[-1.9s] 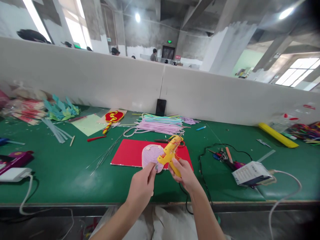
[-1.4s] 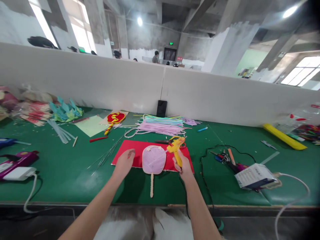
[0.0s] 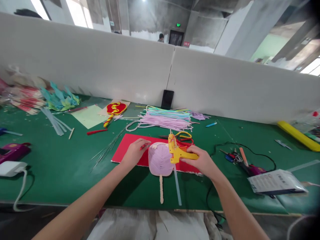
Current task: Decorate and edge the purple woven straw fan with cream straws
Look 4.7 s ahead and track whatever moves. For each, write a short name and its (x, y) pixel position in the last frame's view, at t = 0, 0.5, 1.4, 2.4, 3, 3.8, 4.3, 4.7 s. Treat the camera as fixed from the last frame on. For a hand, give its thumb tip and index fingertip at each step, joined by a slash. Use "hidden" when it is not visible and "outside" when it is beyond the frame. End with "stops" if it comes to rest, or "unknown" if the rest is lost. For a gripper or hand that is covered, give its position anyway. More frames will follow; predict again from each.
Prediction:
purple woven fan with cream trim and handle: (161, 159) (161, 160) (145, 149) (149, 158) (154, 155) (157, 156) (160, 156) (163, 157)
yellow hot glue gun: (177, 151) (186, 147) (222, 138) (216, 138) (204, 138) (186, 139) (217, 136) (205, 140)
left hand: (148, 146)/(152, 145) (151, 151)/(148, 149) (155, 143)/(157, 143) (167, 149)/(167, 152) (172, 148)/(171, 149) (175, 147)/(176, 153) (149, 146)/(148, 139) (158, 147)/(166, 143)
right hand: (181, 160)/(185, 156) (193, 152)/(193, 151) (219, 148)/(208, 151) (219, 145)/(214, 149) (207, 146)/(204, 154) (190, 149)/(189, 151) (219, 145)/(211, 150) (208, 147)/(203, 153)

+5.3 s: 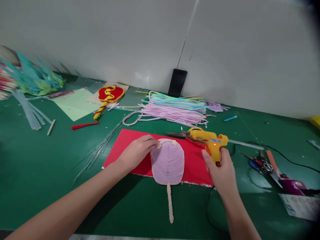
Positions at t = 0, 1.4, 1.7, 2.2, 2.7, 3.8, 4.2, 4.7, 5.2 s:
yellow hot glue gun: (210, 140) (189, 142) (188, 144) (184, 146) stops
right hand: (204, 152)/(210, 152) (183, 154)/(190, 152) (182, 156)/(189, 153) (180, 157)/(189, 151) (180, 157)/(189, 151) (182, 159)/(187, 153) (183, 160)/(187, 154) (185, 160)/(190, 153) (184, 158)/(188, 152)

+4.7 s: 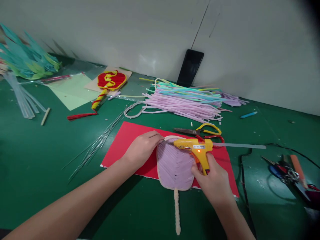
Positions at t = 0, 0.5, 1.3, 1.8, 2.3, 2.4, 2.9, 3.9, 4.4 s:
yellow hot glue gun: (198, 146) (195, 144) (207, 144) (212, 141) (214, 141) (214, 141) (215, 141) (218, 141) hidden
left hand: (160, 142)/(163, 142) (160, 142)/(163, 142) (161, 142)/(164, 141) (166, 146)/(167, 143) (172, 157)/(168, 146) (175, 161)/(169, 146) (175, 163)/(168, 144) (171, 165)/(174, 145) (174, 169)/(174, 149)
right hand: (196, 162)/(201, 153) (194, 160)/(199, 152) (198, 159)/(206, 156) (201, 156)/(209, 155) (202, 155)/(209, 154) (203, 155)/(209, 154) (204, 153)/(210, 152) (205, 152)/(211, 152) unknown

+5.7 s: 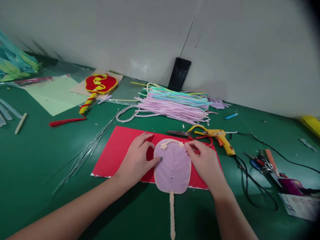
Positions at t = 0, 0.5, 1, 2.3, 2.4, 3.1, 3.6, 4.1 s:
purple woven fan with cream trim and handle: (173, 167) (166, 159) (162, 163) (160, 177) (160, 177) (158, 180) (159, 180) (162, 177)
left hand: (159, 156)/(155, 150) (156, 144)/(154, 140) (155, 143)/(154, 147) (158, 148)/(158, 150) (158, 148)/(156, 152) (159, 150)/(155, 157) (158, 150)/(155, 156) (159, 152)/(158, 152)
right hand: (188, 145)/(185, 148) (181, 143)/(181, 142) (178, 146)/(177, 145) (171, 151)/(169, 151) (170, 152)/(168, 152) (166, 153)/(165, 157) (167, 153)/(165, 155) (172, 149)/(169, 153)

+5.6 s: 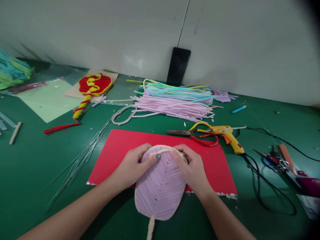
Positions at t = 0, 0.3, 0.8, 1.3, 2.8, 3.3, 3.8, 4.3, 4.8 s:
right hand: (172, 151)/(170, 155) (172, 152)/(170, 155) (173, 152)/(171, 156) (171, 154)/(170, 158) (171, 154)/(170, 158) (171, 153)/(171, 158) (168, 156)/(167, 159) (169, 156)/(166, 159) (206, 142)/(203, 139)

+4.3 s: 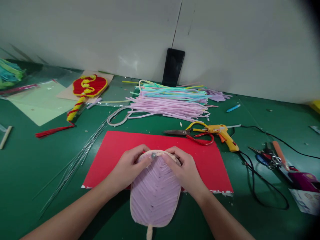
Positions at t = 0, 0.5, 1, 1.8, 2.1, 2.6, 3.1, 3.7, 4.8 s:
purple woven fan with cream trim and handle: (156, 188) (155, 186) (156, 186) (156, 186) (156, 184) (159, 178) (160, 178) (158, 180) (160, 183)
yellow hot glue gun: (220, 131) (220, 131) (221, 131) (233, 133) stops
left hand: (153, 155)/(150, 161) (152, 156)/(151, 159) (153, 155)/(151, 158) (153, 155)/(151, 158) (151, 151)/(148, 157) (147, 149)/(149, 156) (152, 153)/(152, 155) stops
right hand: (164, 156)/(162, 159) (201, 141)/(198, 139) (223, 142)/(228, 139) (238, 138)/(242, 137) (185, 141)/(180, 147) (171, 148)/(171, 155) (172, 148)/(173, 156) (170, 150)/(169, 156) (170, 151)/(169, 156)

